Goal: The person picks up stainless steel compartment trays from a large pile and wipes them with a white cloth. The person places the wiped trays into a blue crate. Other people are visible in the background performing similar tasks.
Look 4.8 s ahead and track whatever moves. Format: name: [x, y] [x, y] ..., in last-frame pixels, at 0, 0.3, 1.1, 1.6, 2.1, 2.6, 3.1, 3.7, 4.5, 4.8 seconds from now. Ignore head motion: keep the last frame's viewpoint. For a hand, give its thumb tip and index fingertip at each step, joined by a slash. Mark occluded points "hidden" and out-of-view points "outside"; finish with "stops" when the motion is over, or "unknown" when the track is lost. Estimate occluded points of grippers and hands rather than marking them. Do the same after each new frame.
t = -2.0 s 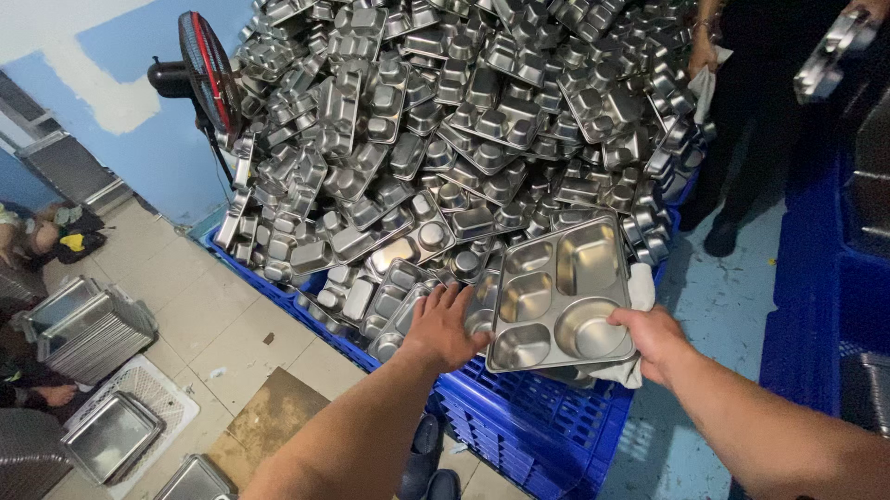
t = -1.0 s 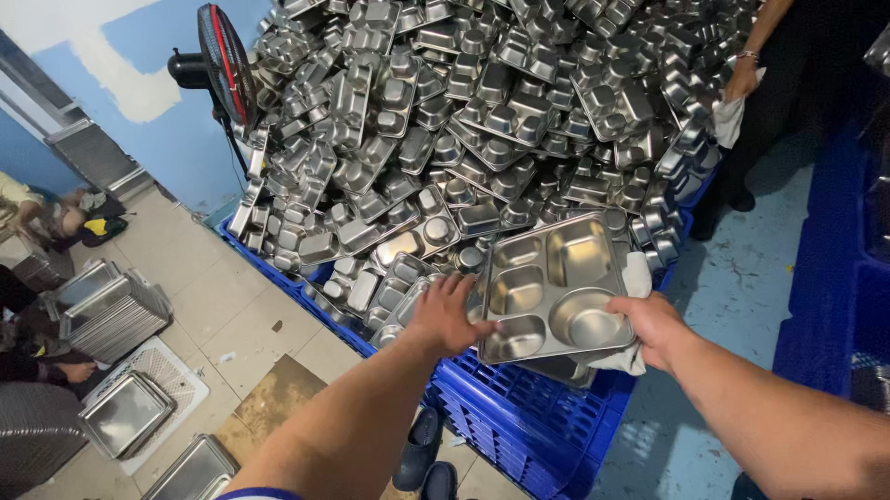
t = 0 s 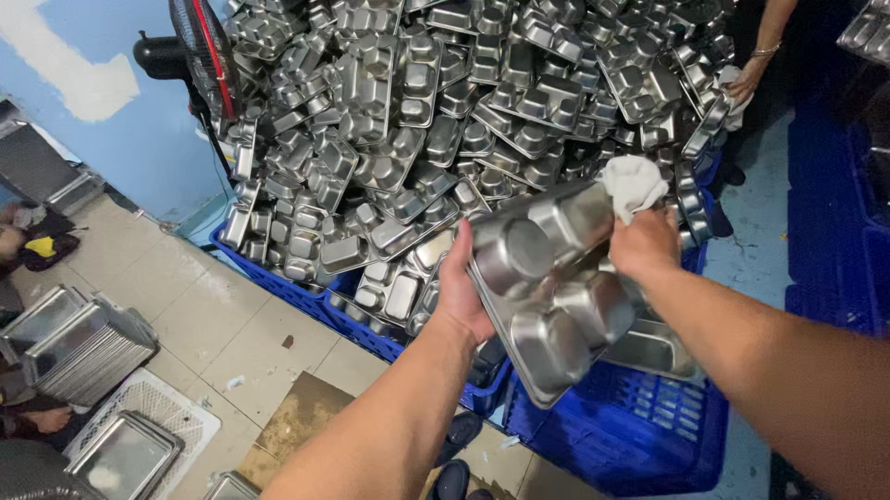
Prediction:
white cloth: [634, 185] [474, 269] [580, 233] [652, 253] [656, 204] [658, 262] [634, 184] [604, 230] [612, 253] [636, 257]
steel compartment tray: [553, 289] [510, 274] [500, 234] [538, 251] [561, 267] [574, 263] [622, 305] [632, 283] [639, 300] [626, 314]
left hand: [458, 221]/[527, 227] [400, 213]/[472, 209] [551, 304]/[548, 232] [489, 274]/[489, 260] [509, 296]/[509, 263] [512, 291]/[525, 263] [522, 270]/[552, 268] [532, 268]/[553, 263] [548, 293]/[552, 269] [549, 310]/[545, 274]
right hand: [606, 209]/[611, 220] [514, 322]/[497, 278] [552, 234]/[543, 241] [642, 239]/[666, 251] [590, 248]/[578, 217] [608, 218]/[623, 213] [605, 212]/[595, 177] [544, 273]/[524, 247] [543, 276]/[542, 272] [569, 270]/[573, 270]

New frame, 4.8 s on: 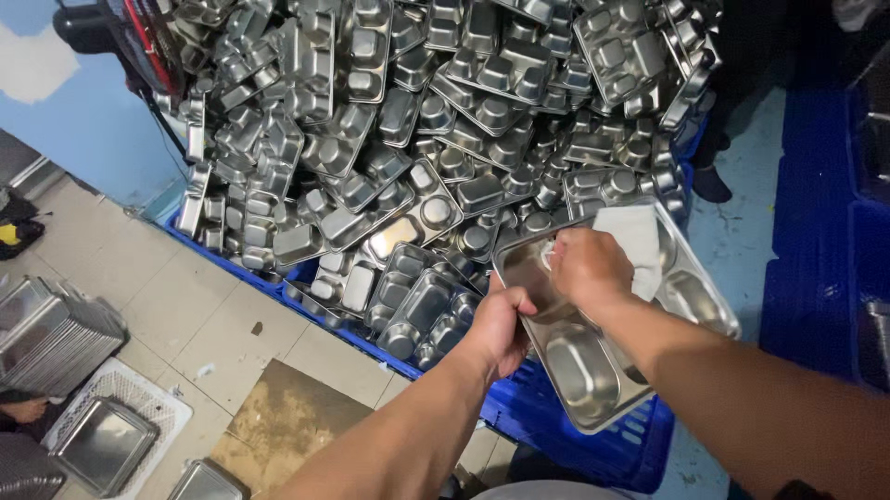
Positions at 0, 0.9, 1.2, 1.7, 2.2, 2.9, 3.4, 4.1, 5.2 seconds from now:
white cloth: [629, 243] [684, 285] [688, 319] [671, 332] [604, 439] [679, 371] [537, 233] [631, 279] [631, 385]
steel compartment tray: [615, 308] [547, 280] [544, 299] [540, 273] [491, 351] [580, 313] [584, 317] [545, 311] [534, 333]
left hand: [529, 308]/[527, 264] [453, 257]/[483, 255] [458, 243]/[478, 254] [423, 234]/[445, 232] [407, 313]/[426, 311] [510, 265]/[540, 280] [538, 286]/[553, 281] [473, 258]/[488, 254] [456, 243]/[488, 266]
right hand: [555, 257]/[559, 257] [651, 226]/[676, 209] [640, 251]/[647, 251] [658, 267]/[654, 266] [592, 376]/[580, 382] [649, 280]/[642, 303] [541, 277]/[526, 255] [617, 253]/[607, 227] [628, 376]/[623, 367]

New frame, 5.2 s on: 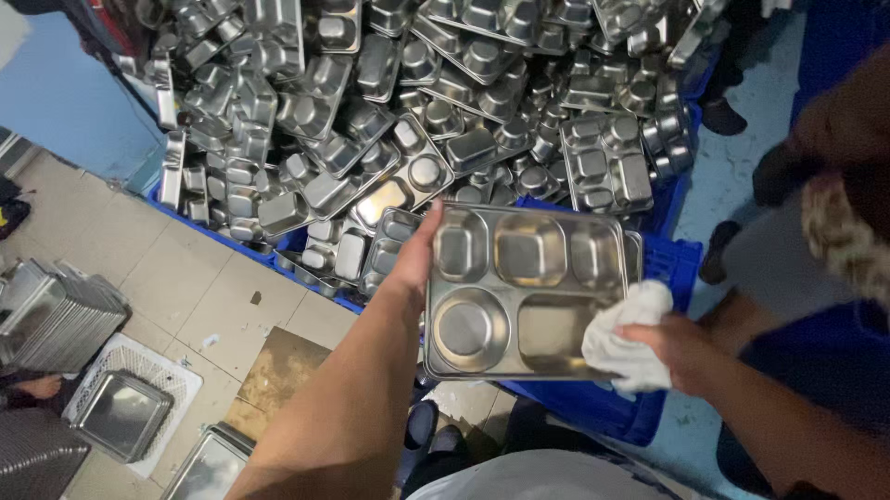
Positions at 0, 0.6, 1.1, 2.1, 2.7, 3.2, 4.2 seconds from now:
white cloth: [626, 337] [714, 314] [509, 245] [376, 276] [486, 330] [422, 284] [369, 118]
steel compartment tray: [526, 292] [580, 285] stops
steel compartment tray: [274, 31] [274, 31] [274, 31] [274, 31] [274, 31] [274, 31] [237, 34]
left hand: [439, 200]/[476, 223] [494, 280]/[459, 276] [465, 236]/[474, 235] [372, 295]/[390, 286] [430, 314]/[448, 304] [374, 216]/[379, 217] [289, 114]/[311, 111]
right hand: [624, 330]/[619, 319] [709, 303]/[744, 294] [543, 208]/[518, 215] [387, 261]/[387, 264] [492, 317]/[496, 320] [424, 272]/[428, 276] [365, 88]/[379, 105]

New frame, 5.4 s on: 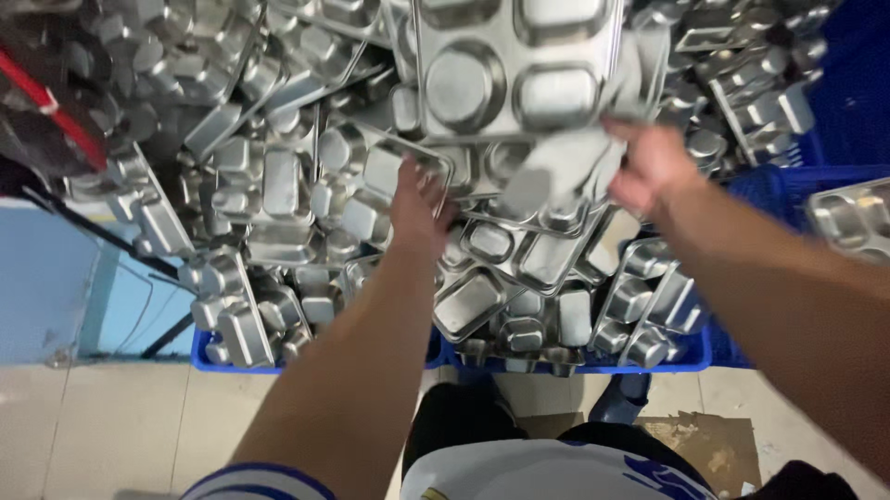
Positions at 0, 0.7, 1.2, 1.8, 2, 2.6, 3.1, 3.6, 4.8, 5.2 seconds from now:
white cloth: [573, 160] [769, 116] outside outside outside [866, 178] outside outside outside outside
steel compartment tray: [517, 49] [685, 155] [818, 224] [843, 198] [827, 208] [835, 156] [848, 175] [836, 204] outside outside
left hand: [406, 163]/[423, 170] [508, 169]/[540, 166] [606, 200]/[642, 192] [631, 197]/[662, 186] [619, 210]/[645, 200] [588, 170]/[633, 155] [574, 184]/[606, 174] [582, 185]/[605, 185] [699, 163]/[700, 165] [760, 144]/[756, 137]
right hand: [608, 120]/[590, 112] [729, 108]/[800, 60] [856, 62]/outside outside outside outside/[839, 181] outside outside outside/[885, 209] [865, 271]/[834, 248]

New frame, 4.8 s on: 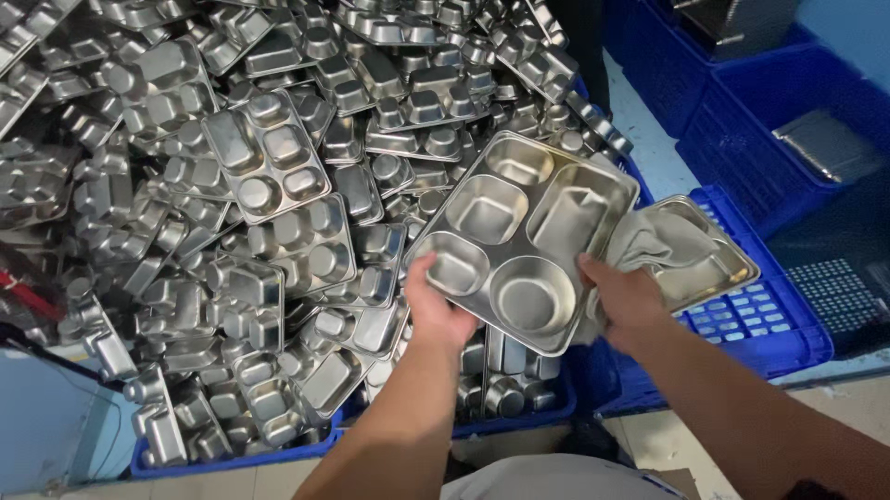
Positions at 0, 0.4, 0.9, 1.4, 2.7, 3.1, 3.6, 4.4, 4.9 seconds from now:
white cloth: [651, 250] [584, 241] [611, 270] [578, 237] [462, 235] [599, 331] [691, 383] [510, 366] [411, 333]
steel compartment tray: [526, 242] [523, 236] [534, 258] [513, 251] [467, 285] [498, 300] [671, 324] [689, 302] [689, 302]
left hand: [434, 253]/[455, 250] [447, 238]/[472, 227] [445, 262]/[471, 247] [420, 262]/[443, 251] [340, 281]/[371, 273] [398, 289]/[424, 281] [573, 342]/[568, 346] [459, 357]/[462, 358] [348, 340]/[350, 340]
right hand: [584, 255]/[582, 256] [574, 306]/[554, 292] [559, 299]/[558, 261] [521, 315]/[527, 251] [447, 253]/[470, 202] [587, 298]/[622, 317] [706, 354]/[701, 365] [508, 352]/[509, 342] [404, 322]/[409, 317]

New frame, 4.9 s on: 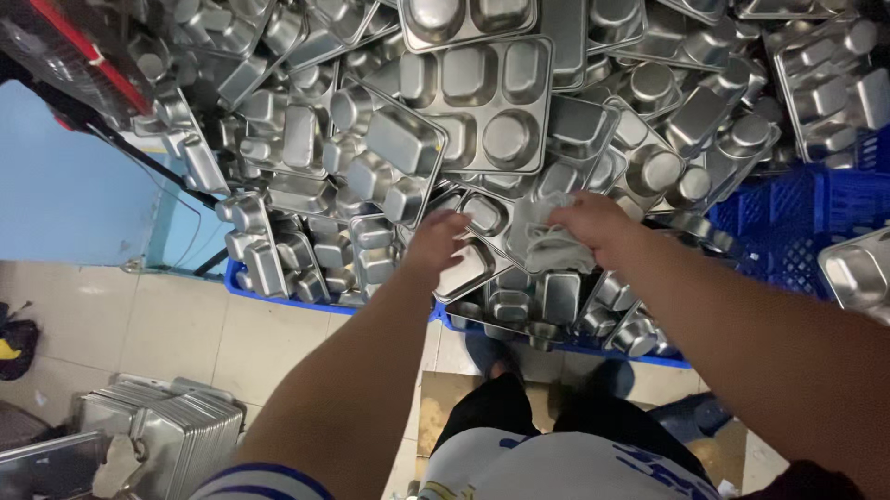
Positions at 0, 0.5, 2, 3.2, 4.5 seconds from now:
white cloth: [549, 233] [550, 182] [632, 186] [713, 169] outside
steel compartment tray: [476, 107] [476, 120] [550, 134] [597, 163] outside
left hand: [465, 219]/[462, 217] [442, 183]/[429, 172] [463, 148]/[446, 143] [537, 62]/[541, 66] outside
right hand: [549, 219]/[549, 210] [549, 156]/[552, 161] [649, 155]/[625, 161] [665, 131]/[648, 100] outside

